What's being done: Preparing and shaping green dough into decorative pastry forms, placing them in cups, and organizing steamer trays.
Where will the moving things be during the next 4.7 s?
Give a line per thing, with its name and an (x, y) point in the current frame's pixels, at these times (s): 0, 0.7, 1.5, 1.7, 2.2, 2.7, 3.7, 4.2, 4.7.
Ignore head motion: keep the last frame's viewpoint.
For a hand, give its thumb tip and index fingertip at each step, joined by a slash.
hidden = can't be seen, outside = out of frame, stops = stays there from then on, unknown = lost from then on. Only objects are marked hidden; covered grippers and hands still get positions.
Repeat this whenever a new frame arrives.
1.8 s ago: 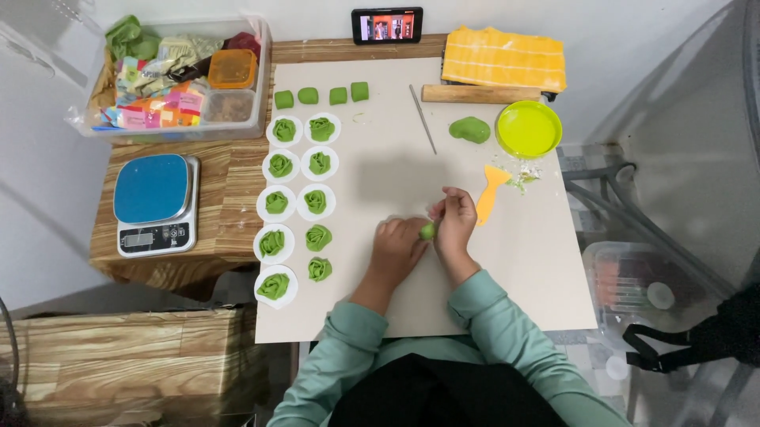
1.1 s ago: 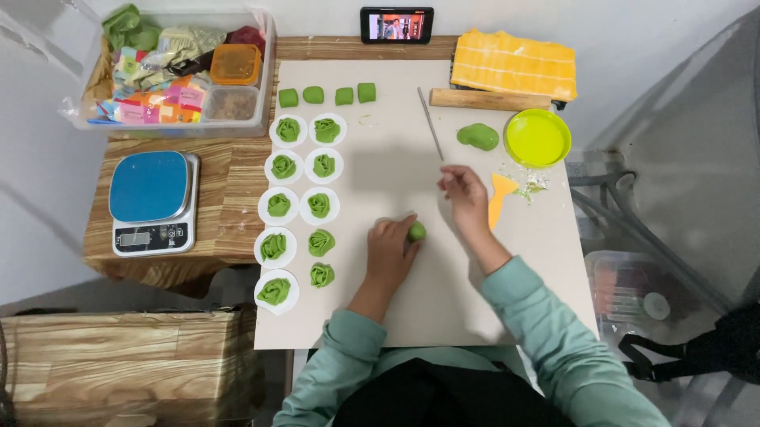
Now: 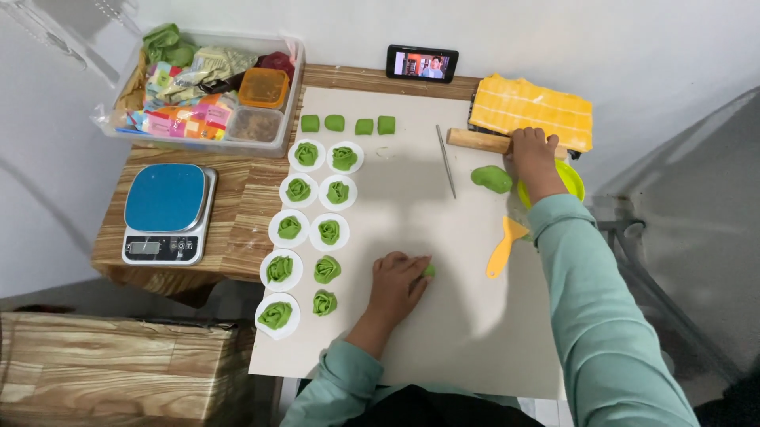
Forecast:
small green dough piece: (427, 270) (432, 285) stops
wooden rolling pin: (505, 144) (456, 220) (433, 279) (430, 279) (431, 293) (430, 279) (430, 291) (430, 278) (427, 267)
left hand: (429, 277)/(430, 259) (440, 305)/(436, 266) (409, 248)/(401, 232) (410, 248)/(402, 231) (411, 272)/(403, 245) (425, 257)/(397, 225) (429, 280)/(399, 241) (425, 262)/(393, 225) (418, 239)/(385, 205)
right hand: (522, 146)/(515, 144) (475, 244)/(484, 218) (458, 255)/(455, 237) (451, 259)/(450, 238) (441, 292)/(449, 258) (442, 260)/(445, 235) (440, 285)/(450, 255) (437, 258)/(447, 229) (431, 241)/(448, 209)

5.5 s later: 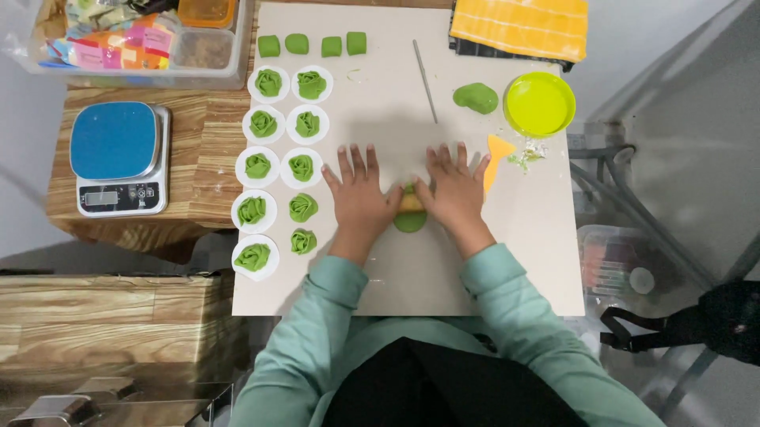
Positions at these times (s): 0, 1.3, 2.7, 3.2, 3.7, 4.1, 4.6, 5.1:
wooden rolling pin: (410, 203) (387, 150) (371, 149) stops
orange plastic scraper: (494, 160) (494, 160) (482, 181) (448, 176) (433, 175) (462, 177) (447, 214) (455, 212)
left hand: (402, 186)/(371, 149) (369, 180)/(349, 166) (446, 229)/(416, 184) (445, 230)/(415, 184) (445, 231)/(414, 185) (443, 229)/(414, 184) (406, 209)/(395, 188) (428, 224)/(397, 187)
right hand: (417, 180)/(429, 151) (472, 213)/(492, 183) (500, 169)/(510, 165) (460, 159)/(467, 156) (433, 166)/(439, 160) (475, 155)/(481, 151) (459, 203)/(463, 199) (470, 198)/(474, 196)

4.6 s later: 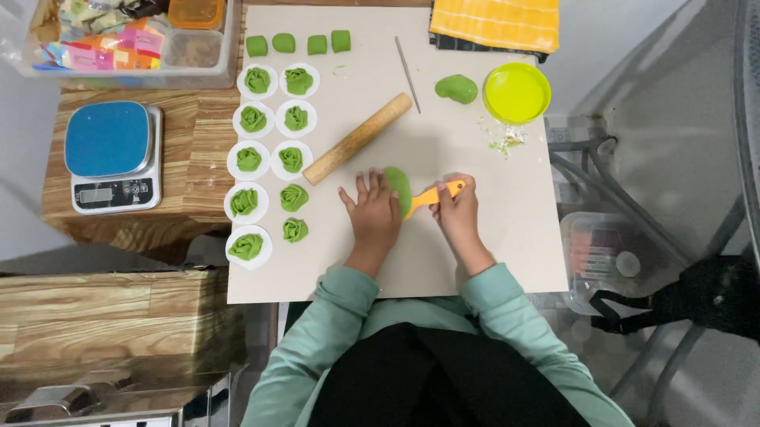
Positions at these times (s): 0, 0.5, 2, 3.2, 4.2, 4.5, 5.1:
small green dough piece: (398, 192) (397, 192) (405, 195) (392, 204) stops
orange plastic scraper: (432, 196) (439, 193) (471, 168) (507, 159) stops
left hand: (394, 194)/(383, 175) (415, 207)/(384, 173) (394, 192)/(382, 176) (384, 220)/(362, 188) (389, 227)/(361, 188) (396, 236)/(367, 190) (342, 180)/(328, 150)
right hand: (444, 185)/(447, 182) (454, 180)/(458, 179) (493, 160)/(501, 154) (462, 145)/(476, 117) (396, 222)/(403, 188) (396, 220)/(399, 189) (442, 186)/(451, 160)

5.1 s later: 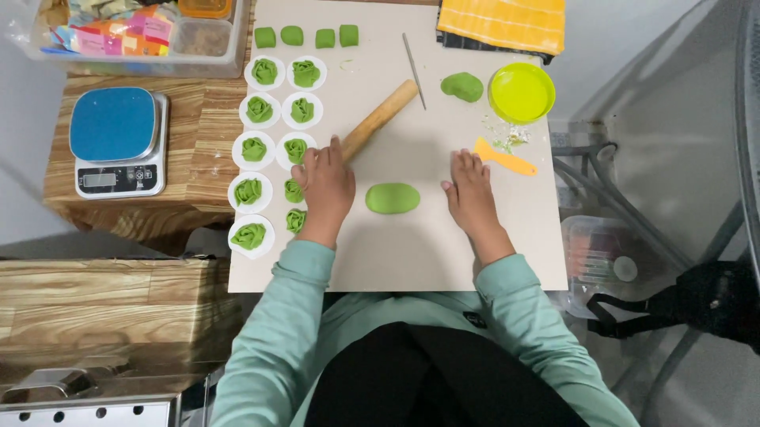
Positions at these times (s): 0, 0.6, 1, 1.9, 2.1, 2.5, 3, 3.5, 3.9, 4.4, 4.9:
wooden rolling pin: (369, 127) (397, 174) (394, 181) (397, 197) (400, 205) (397, 204) (397, 181) (396, 192) (398, 209) (393, 195) (393, 179)
left hand: (346, 172)/(333, 141) (364, 199)/(361, 175) (369, 174)/(356, 182) (380, 188)/(357, 161) (376, 203)/(354, 175) (373, 193)/(352, 169) (370, 156)/(348, 125) (368, 174)/(342, 152) (369, 210)/(343, 186) (364, 179)/(343, 158) (361, 152)/(337, 125)
right hand: (446, 181)/(455, 155) (427, 176)/(433, 151) (418, 191)/(422, 170) (426, 185)/(431, 162) (425, 201)/(438, 173) (423, 189)/(434, 166) (416, 158)/(435, 123) (424, 174)/(442, 144) (424, 206)/(443, 173) (423, 176)/(434, 147) (415, 154)/(434, 118)

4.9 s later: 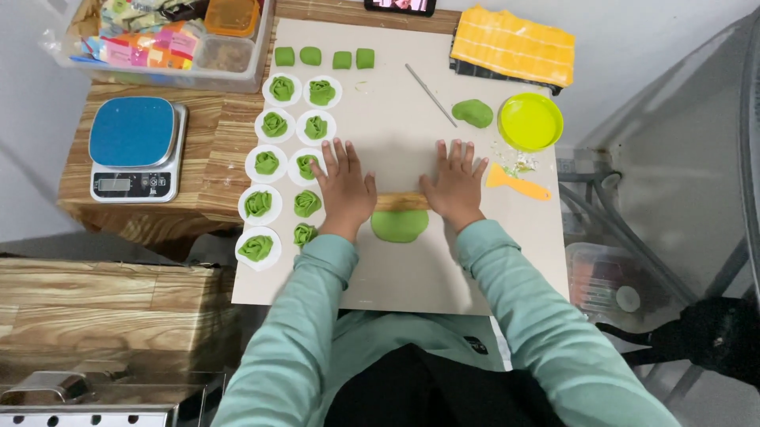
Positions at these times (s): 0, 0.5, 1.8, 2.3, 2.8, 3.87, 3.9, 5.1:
wooden rolling pin: (400, 202) (404, 234) (405, 241) (413, 209) (406, 214) (411, 215) stops
empty perforated steel steamer tray: (85, 418) (85, 418) (85, 418) outside outside outside outside outside
left hand: (371, 173)/(348, 146) (378, 245)/(355, 212) (315, 298)/(318, 282) outside outside outside outside outside
right hand: (424, 178)/(443, 144) (434, 244)/(453, 213) (430, 248)/(438, 234) (435, 232)/(441, 213) (431, 237)/(439, 215) (435, 237)/(443, 217) stops

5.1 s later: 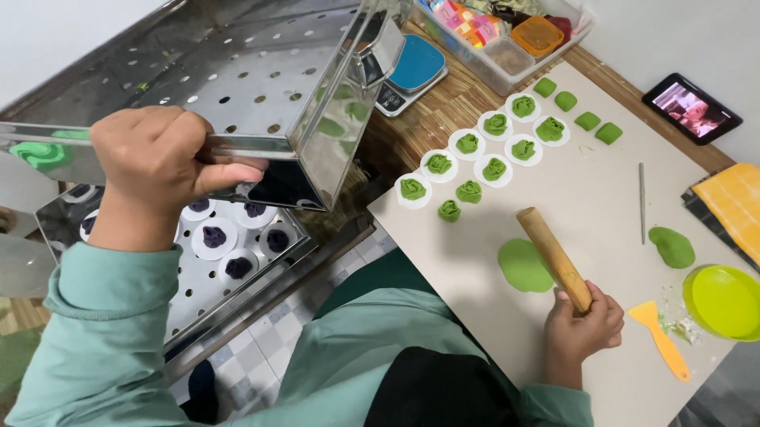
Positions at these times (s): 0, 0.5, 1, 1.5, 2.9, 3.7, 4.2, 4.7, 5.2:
wooden rolling pin: (556, 262) (559, 262) (570, 263) (558, 263) hidden hidden hidden hidden (569, 220)
empty perforated steel steamer tray: (220, 89) (195, 81) (190, 93) (228, 101) (449, 161) (448, 167) (403, 168) (393, 152) (323, 145)
steel steamer tray with purple pastries: (190, 263) (190, 263) (190, 263) (190, 263) (190, 263) (168, 246) (156, 238) (145, 257) (143, 263)
left hand: (262, 182)/(182, 163) (242, 172)/(162, 169) (229, 171)/(147, 172) (270, 216)/(202, 197) (491, 338)/(473, 274) (242, 259)/(275, 252) (230, 288)/(243, 273) (221, 308)/(229, 292) (230, 319)/(236, 305)
right hand: (564, 293)/(586, 286) (565, 294)/(586, 287) (573, 296)/(595, 291) (567, 296)/(587, 287) (601, 280)/(595, 245) (585, 243)/(604, 194) (521, 222)/(539, 175) (503, 174)/(507, 126) (421, 142)/(414, 111)

